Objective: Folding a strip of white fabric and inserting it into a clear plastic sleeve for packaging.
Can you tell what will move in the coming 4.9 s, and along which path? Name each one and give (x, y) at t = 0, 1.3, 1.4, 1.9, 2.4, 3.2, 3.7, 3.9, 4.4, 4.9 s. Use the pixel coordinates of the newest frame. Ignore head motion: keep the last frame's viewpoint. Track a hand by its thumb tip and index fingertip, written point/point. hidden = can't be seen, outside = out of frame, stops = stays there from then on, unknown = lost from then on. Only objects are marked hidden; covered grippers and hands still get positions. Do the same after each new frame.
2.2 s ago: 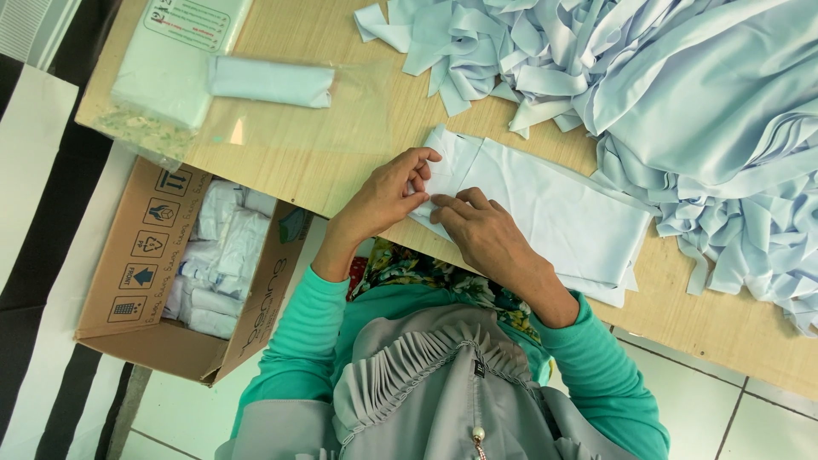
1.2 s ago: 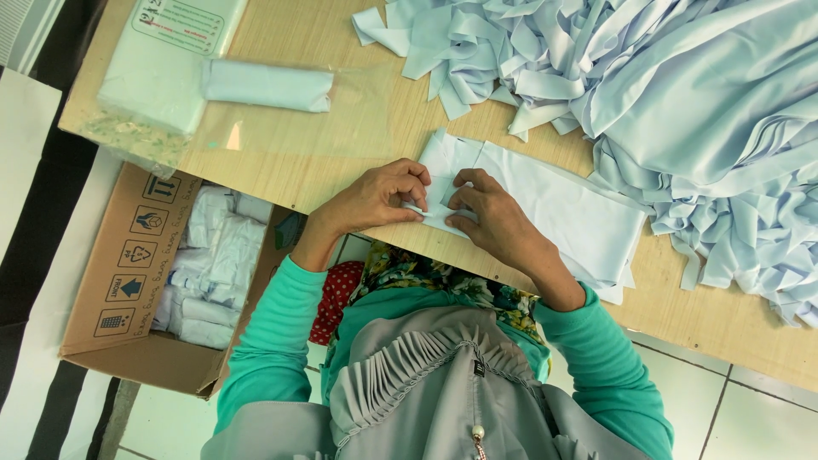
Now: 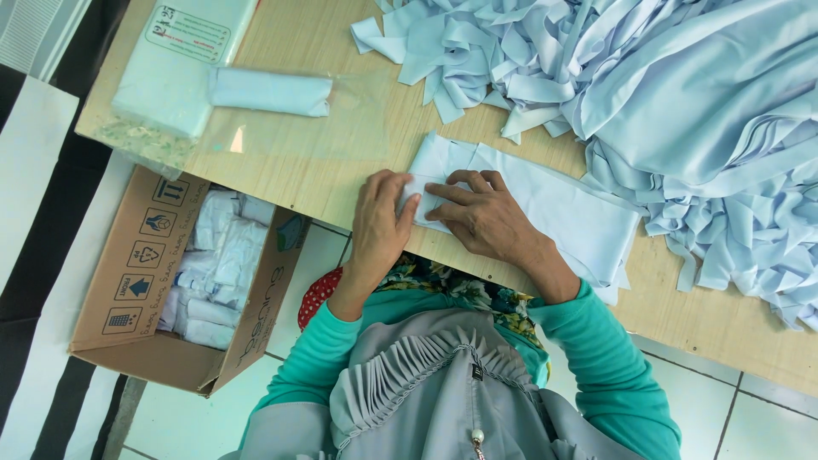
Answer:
white fabric strip: (539, 215) (546, 216) (546, 216) (547, 214) (523, 226) (495, 217) (471, 192) (468, 195) (471, 195) (470, 189)
left hand: (415, 194)/(412, 181) (447, 190)/(443, 183) (449, 189)/(445, 182) (444, 206)/(445, 183) (450, 208)/(428, 188) (414, 184)/(408, 174) (403, 134)/(397, 114) (402, 139)/(404, 131) (439, 199)/(391, 152) (502, 267)/(502, 254)
right hand: (445, 221)/(434, 217) (452, 224)/(443, 220) (452, 222)/(448, 218) (462, 207)/(462, 200) (461, 158)/(440, 157) (456, 156)/(449, 147) (451, 107)/(444, 96) (449, 110)/(437, 111) stops

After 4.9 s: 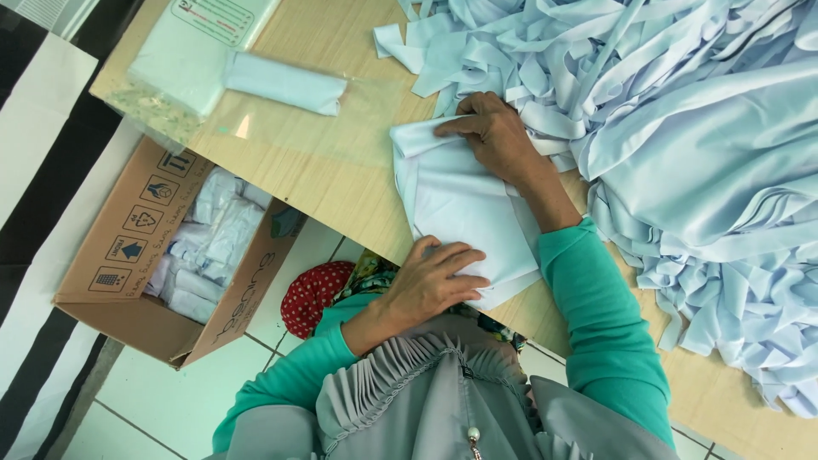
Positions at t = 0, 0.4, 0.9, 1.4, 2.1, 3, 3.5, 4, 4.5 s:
left hand: (482, 295)/(484, 281) (466, 308)/(465, 302) (423, 131)/(417, 103) (418, 127)/(420, 119) (455, 131)/(462, 127) (424, 232)/(396, 207) (432, 299)/(412, 287) (424, 297)/(413, 281) (427, 298)/(445, 272)
right hand: (463, 128)/(440, 129) (463, 129)/(443, 132) (463, 122)/(442, 107) (475, 173)/(487, 121) (518, 302)/(514, 252) (465, 124)/(466, 108) stops

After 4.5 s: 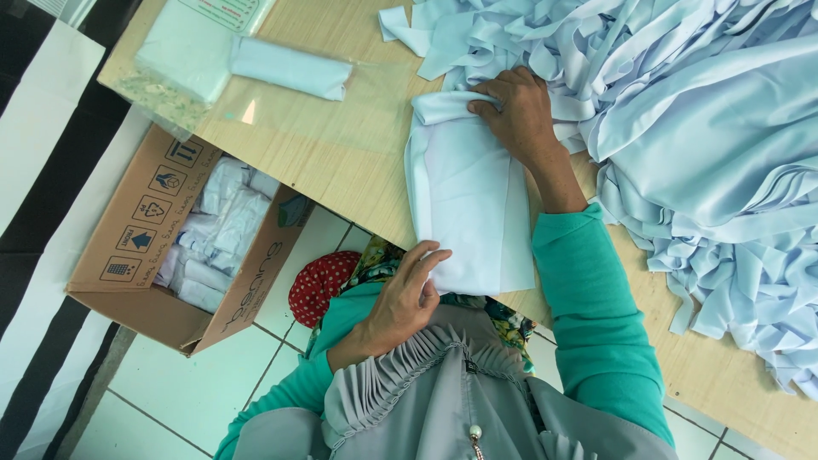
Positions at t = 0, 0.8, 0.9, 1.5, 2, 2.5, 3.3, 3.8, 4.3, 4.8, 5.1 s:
white fabric strip: (468, 197) (468, 200) (470, 199) (467, 195) (470, 197) (469, 195) (470, 198) (472, 206) (472, 211) stops
left hand: (429, 281)/(447, 254) (431, 281)/(440, 222) (431, 281)/(439, 218) (422, 218)/(436, 200) (425, 221)/(431, 169) (425, 222)/(429, 164) (427, 224)/(437, 156) (426, 221)/(437, 155) (429, 222)/(438, 159) (435, 223)/(440, 163) (443, 215)/(449, 162)
right hand: (472, 104)/(474, 86) (475, 109)/(469, 103) (475, 111)/(474, 98) (473, 106)/(470, 91) (474, 107)/(471, 92) (475, 101)/(472, 90) (475, 111)/(468, 92) (474, 128)/(454, 123) (473, 139)/(453, 139) (463, 159)/(453, 148) (443, 144)/(448, 135)

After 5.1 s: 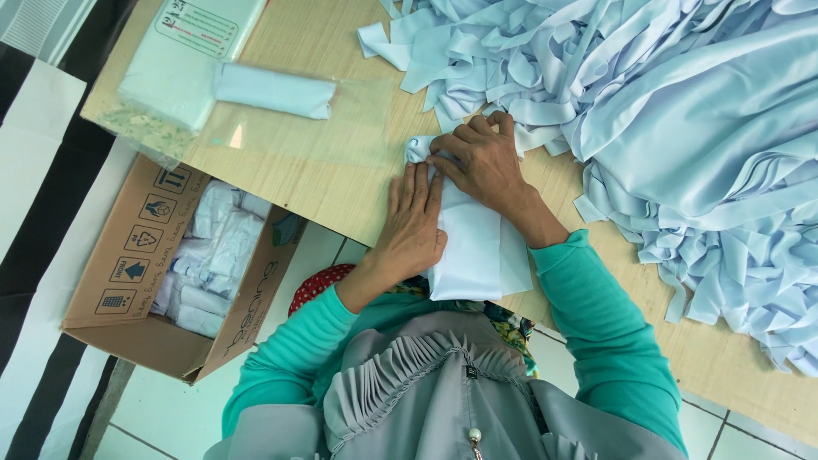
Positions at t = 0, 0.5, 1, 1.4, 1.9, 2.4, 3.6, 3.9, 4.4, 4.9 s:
white fabric strip: (469, 224) (466, 222) (465, 221) (464, 223) (466, 222) (467, 222) (465, 224) (465, 233) (462, 246) (466, 233)
left hand: (437, 226)/(438, 174) (424, 209)/(443, 185) (408, 176)/(418, 165) (400, 184)/(393, 171) (431, 219)/(423, 219) (428, 221)/(410, 188) (412, 199)/(414, 197) (421, 203)/(420, 199) stops
right hand: (431, 157)/(435, 148) (437, 156)/(431, 152) (442, 141)/(439, 132) (435, 154)/(441, 138) (435, 153)/(442, 138) (436, 155)/(442, 133) (432, 157)/(440, 142) (433, 167)/(442, 163) (434, 193)/(437, 194) (467, 187)/(472, 185)

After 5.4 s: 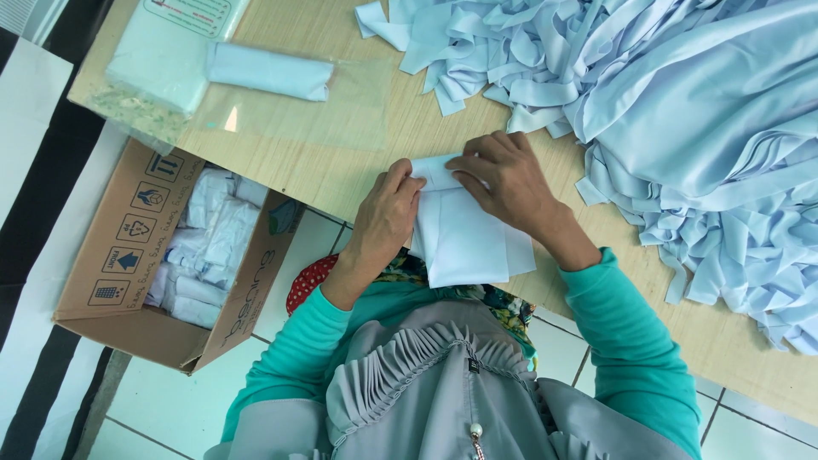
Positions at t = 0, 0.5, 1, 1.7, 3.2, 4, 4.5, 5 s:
white fabric strip: (467, 220) (464, 223) (457, 198) (448, 176) stops
left hand: (419, 190)/(421, 185) (408, 212)/(396, 203) (423, 191)/(405, 189) (403, 151)/(391, 131) (422, 150)/(423, 144) (416, 192)/(396, 189) (407, 196)/(401, 184) (404, 207)/(411, 190)
right hand: (459, 173)/(453, 164) (430, 177)/(428, 153) (430, 145)/(436, 126) (422, 120)/(439, 112) (511, 136)/(493, 127) (440, 148)/(446, 128) stops

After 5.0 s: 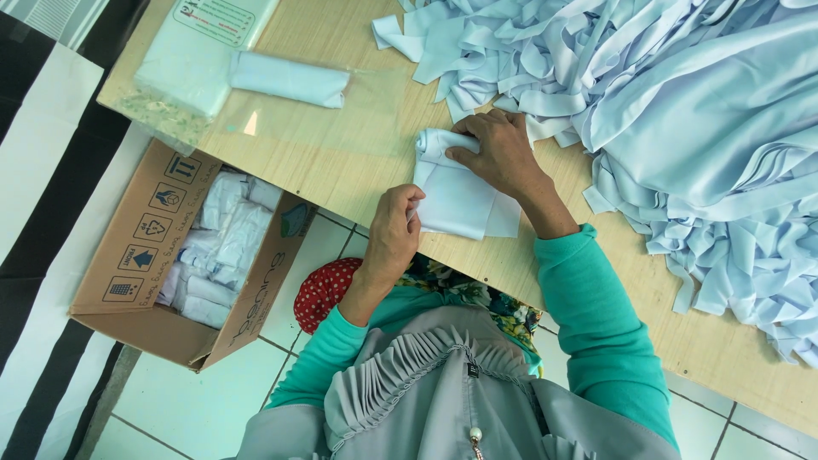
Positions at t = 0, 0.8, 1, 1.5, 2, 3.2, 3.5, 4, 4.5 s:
white fabric strip: (460, 188) (452, 199) (452, 200) (453, 204) (451, 208) (468, 209) (465, 212) (465, 216) (464, 219)
left hand: (414, 211)/(421, 195) (420, 218)/(416, 188) (421, 218)/(426, 191) (422, 213)/(430, 191) (419, 215)/(417, 208) (421, 216)/(422, 179) (420, 218)/(423, 183) (419, 230)/(424, 203) (420, 227)/(432, 188)
right hand: (451, 153)/(458, 135) (449, 160)/(458, 154) (450, 160)/(457, 156) (444, 176)/(447, 186) (431, 181)/(448, 182) (428, 199)/(437, 204) (428, 210)/(433, 208) (435, 223)/(432, 220) (437, 234)/(433, 232)

